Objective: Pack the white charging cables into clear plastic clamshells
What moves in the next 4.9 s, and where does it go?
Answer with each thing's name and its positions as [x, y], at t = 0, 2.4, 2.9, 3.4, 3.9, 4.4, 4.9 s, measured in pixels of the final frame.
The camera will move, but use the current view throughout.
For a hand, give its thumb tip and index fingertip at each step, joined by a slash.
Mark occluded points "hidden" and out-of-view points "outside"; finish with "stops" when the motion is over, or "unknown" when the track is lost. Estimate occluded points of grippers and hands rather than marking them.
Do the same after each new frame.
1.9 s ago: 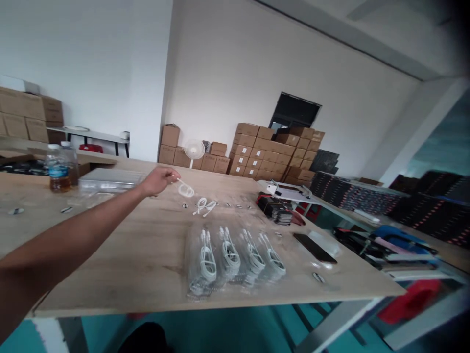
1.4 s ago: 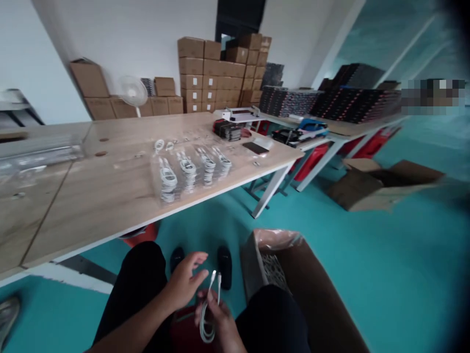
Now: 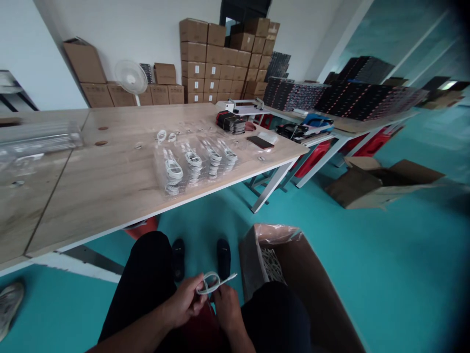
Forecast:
coiled white charging cable: [213, 283] hidden hidden [224, 284] [226, 283] [213, 296] [207, 299]
clear plastic clamshell: hidden hidden outside [207, 266] [208, 278] [207, 285] [206, 284]
left hand: [204, 270]/[200, 289] outside [21, 239]/[49, 228] [215, 302]/[209, 303] [206, 262]/[205, 253] [207, 271]/[206, 267] [207, 264]/[205, 271]

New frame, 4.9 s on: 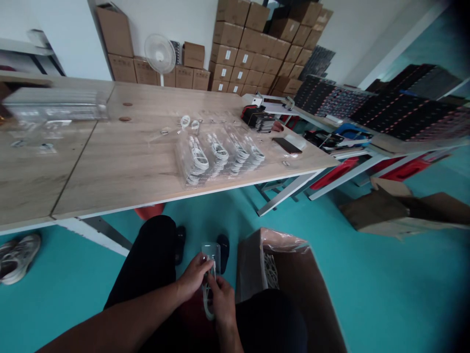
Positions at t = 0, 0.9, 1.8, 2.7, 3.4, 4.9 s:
coiled white charging cable: [209, 292] [208, 282] [206, 282] [202, 272] [203, 285] [208, 269]
clear plastic clamshell: [210, 277] [208, 273] [207, 275] [199, 268] [204, 277] [209, 264]
left hand: [214, 259]/[210, 265] [212, 255]/[208, 259] [216, 262]/[211, 263] [199, 242]/[196, 245] [213, 258]/[210, 261] [211, 263]/[211, 247]
right hand: [209, 272]/[208, 284] [217, 273]/[213, 275] [214, 273]/[210, 277] [205, 279]/[208, 273] [207, 275]/[205, 281] unknown

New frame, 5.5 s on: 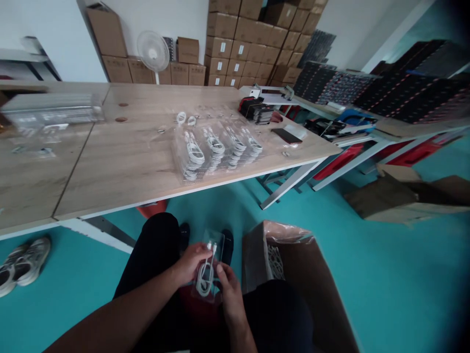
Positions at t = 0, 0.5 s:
coiled white charging cable: [206, 273] [207, 287]
clear plastic clamshell: [208, 267] [210, 281]
left hand: [214, 252]/[212, 251] [217, 256]/[213, 262]
right hand: [217, 266]/[215, 265] [225, 264]/[228, 257]

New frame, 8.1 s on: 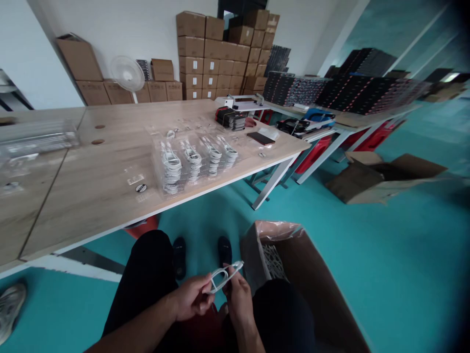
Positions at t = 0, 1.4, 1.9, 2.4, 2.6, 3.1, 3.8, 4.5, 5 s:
coiled white charging cable: [223, 277] [220, 275] [220, 274] [220, 273] [220, 285] [229, 274] [220, 290] [216, 280] [212, 294]
clear plastic clamshell: [138, 182] [138, 182] [138, 182] [153, 232] [189, 273] [214, 271] [206, 277] [207, 278] [207, 282]
left hand: [211, 271]/[204, 290] [212, 272]/[211, 290] [161, 217]/[165, 205] [153, 255]/[163, 251] [190, 313]/[198, 319] [207, 271]/[201, 251] [205, 264]/[210, 258] [207, 265]/[208, 252] [209, 265]/[207, 267]

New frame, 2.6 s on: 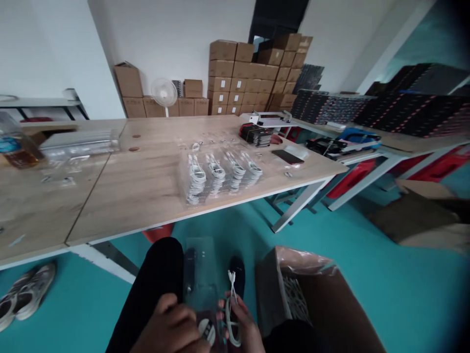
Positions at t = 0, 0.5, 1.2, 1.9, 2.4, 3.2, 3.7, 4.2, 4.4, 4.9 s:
coiled white charging cable: [232, 314] [243, 303] [232, 320] [227, 306] [221, 322] [217, 306] [217, 319] [216, 325] [214, 326] [213, 305]
clear plastic clamshell: [202, 291] [226, 295] [217, 300] [218, 301] [218, 306] [214, 300] [215, 304] [214, 310] [214, 311] [209, 298]
left hand: [199, 337]/[208, 347] [219, 294]/[214, 270] [216, 285]/[222, 279] [219, 286]/[220, 272] [221, 287]/[218, 289] [216, 282]/[212, 282] [216, 287]/[213, 283] [221, 292]/[218, 288] [221, 288]/[217, 290] [208, 269]/[205, 271]
right hand: [232, 296]/[227, 293] [230, 303]/[235, 301] [228, 301]/[228, 313] [225, 297]/[223, 305] unknown

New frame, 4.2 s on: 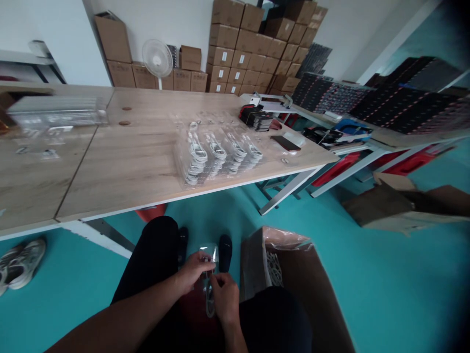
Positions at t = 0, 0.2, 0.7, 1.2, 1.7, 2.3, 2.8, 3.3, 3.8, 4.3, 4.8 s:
coiled white charging cable: [209, 290] [208, 290] [207, 274] [206, 270] [207, 288] [206, 268] [206, 273] [209, 290] stops
clear plastic clamshell: [209, 278] [208, 279] [203, 268] [204, 267] [207, 278] [203, 264] [203, 267] [208, 281] stops
left hand: [215, 264]/[213, 260] [215, 261]/[212, 262] [203, 245]/[200, 246] [204, 243]/[202, 244] [214, 257]/[211, 259] [204, 244]/[201, 245] [207, 244]/[204, 246] [214, 261]/[212, 257] [213, 261]/[211, 254] [213, 256]/[211, 257] [214, 257]/[211, 256]
right hand: [213, 273]/[211, 280] [212, 272]/[210, 279] [214, 280]/[217, 275] [213, 276]/[218, 268] [211, 275]/[212, 271] [208, 281]/[208, 283] [209, 281]/[208, 275] [208, 277]/[214, 266] stops

